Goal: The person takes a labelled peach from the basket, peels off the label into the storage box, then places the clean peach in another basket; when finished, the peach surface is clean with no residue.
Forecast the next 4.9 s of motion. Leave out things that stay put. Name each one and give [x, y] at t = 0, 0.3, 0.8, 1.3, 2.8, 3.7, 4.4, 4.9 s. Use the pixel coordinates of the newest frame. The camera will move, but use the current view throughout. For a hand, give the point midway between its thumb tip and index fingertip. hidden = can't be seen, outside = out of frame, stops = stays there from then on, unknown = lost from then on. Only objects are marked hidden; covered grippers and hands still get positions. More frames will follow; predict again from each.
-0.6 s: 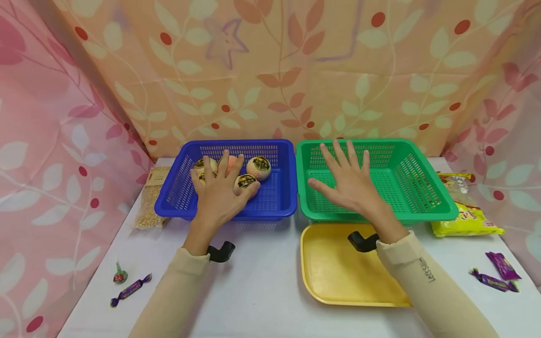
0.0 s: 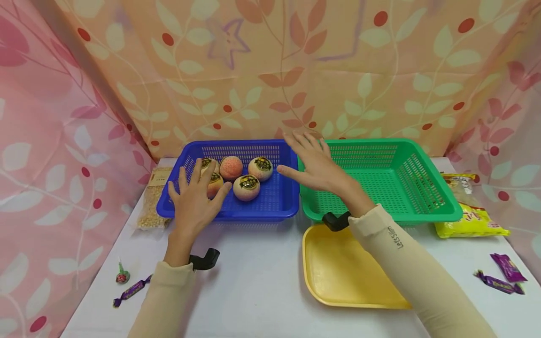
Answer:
pale peach: [260, 169] [260, 169] [260, 169] [260, 169] [258, 169] [260, 166] [251, 167] [254, 212]
black and gold sticker label: [263, 164] [263, 164] [263, 164] [263, 164] [258, 166] [261, 161] [254, 162] [259, 208]
left hand: [220, 172] [202, 177] [184, 186] [178, 193] stops
right hand: [279, 149] [265, 149] [255, 149] [248, 155] [253, 169] [255, 166] [247, 168] [250, 213]

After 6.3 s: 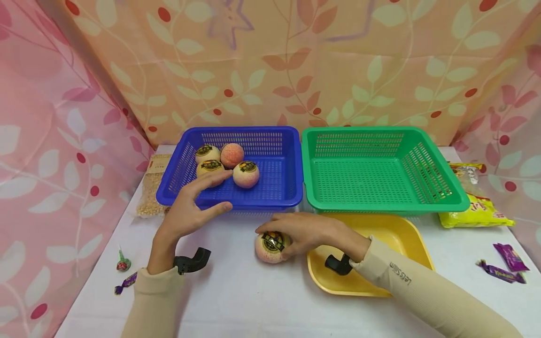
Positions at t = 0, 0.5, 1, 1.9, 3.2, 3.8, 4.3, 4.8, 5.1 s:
black and gold sticker label: [273, 241] [279, 246] [282, 246] [283, 245] [331, 247] [326, 247] [331, 242] [322, 240] [322, 240]
left hand: [229, 190] [248, 213] [260, 234] [275, 250] [275, 245] stops
right hand: [269, 247] [277, 247] [279, 247] [272, 246] [330, 239] [330, 244] [336, 239] [335, 239] [339, 242]

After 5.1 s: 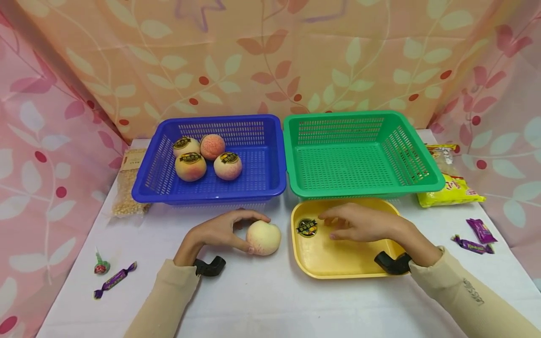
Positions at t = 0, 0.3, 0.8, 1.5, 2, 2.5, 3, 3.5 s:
pale peach: [264, 238] [261, 239] [274, 210] [343, 130] [365, 130] [367, 138] [370, 142] [372, 143]
left hand: [260, 238] [258, 239] [268, 212] [339, 127] [363, 130] [366, 137] [370, 141] [370, 139]
right hand: [324, 230] [333, 226] [384, 183] [419, 166] [419, 167] unknown

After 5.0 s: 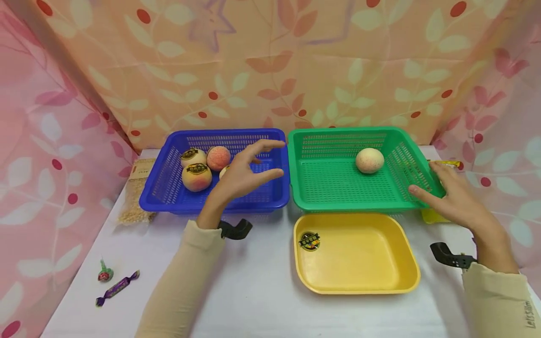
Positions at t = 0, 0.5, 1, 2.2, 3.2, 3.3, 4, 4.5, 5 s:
pale peach: [223, 174] [223, 174] [223, 174] [223, 174] [221, 181] [221, 181] [209, 160] [207, 195] [217, 231]
black and gold sticker label: [233, 169] [233, 169] [233, 169] [233, 169] [226, 175] [226, 175] [218, 153] [219, 187] [224, 228]
left hand: [282, 157] [201, 168] [163, 178] [158, 187] stops
right hand: [421, 174] [359, 153] [281, 133] [225, 166] [226, 179] [226, 180] [217, 159] [219, 192] [224, 232]

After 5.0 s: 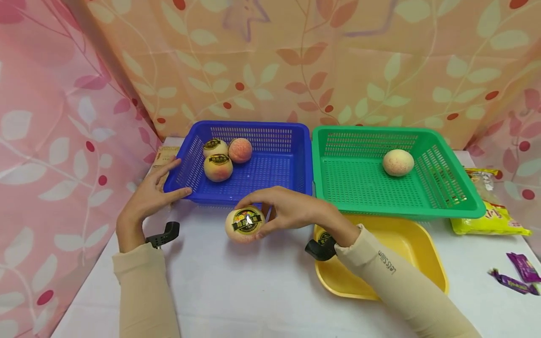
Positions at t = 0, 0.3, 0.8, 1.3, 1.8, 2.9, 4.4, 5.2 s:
pale peach: [245, 224] [254, 234] [272, 238] [283, 243] [287, 241] [291, 240] [282, 244] [283, 243]
black and gold sticker label: [247, 222] [255, 231] [271, 234] [283, 239] [289, 236] [296, 234] [291, 243] [341, 262]
left hand: [182, 173] [187, 167] [226, 175] [251, 197] [268, 226] [288, 239] [281, 244] [281, 243]
right hand: [245, 225] [253, 235] [267, 238] [281, 243] [286, 240] [291, 235] [290, 236] [340, 259]

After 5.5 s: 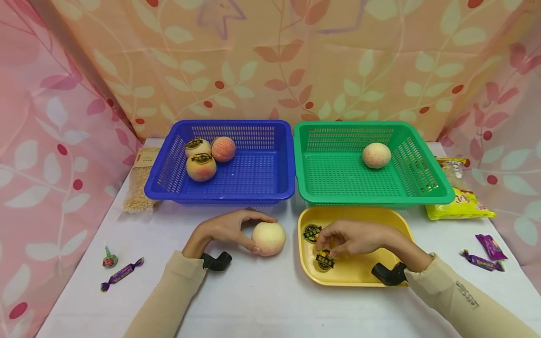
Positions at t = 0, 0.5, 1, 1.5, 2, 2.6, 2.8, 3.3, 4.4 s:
pale peach: [268, 238] [268, 238] [266, 244] [292, 203] [344, 141] [358, 140] [355, 141] [353, 153] [349, 153]
left hand: [266, 238] [266, 239] [265, 242] [288, 202] [339, 140] [357, 138] [354, 141] [352, 153] [348, 146]
right hand: [325, 257] [327, 257] [354, 228] [420, 176] [427, 175] [425, 178] [423, 179] [421, 180] [419, 182]

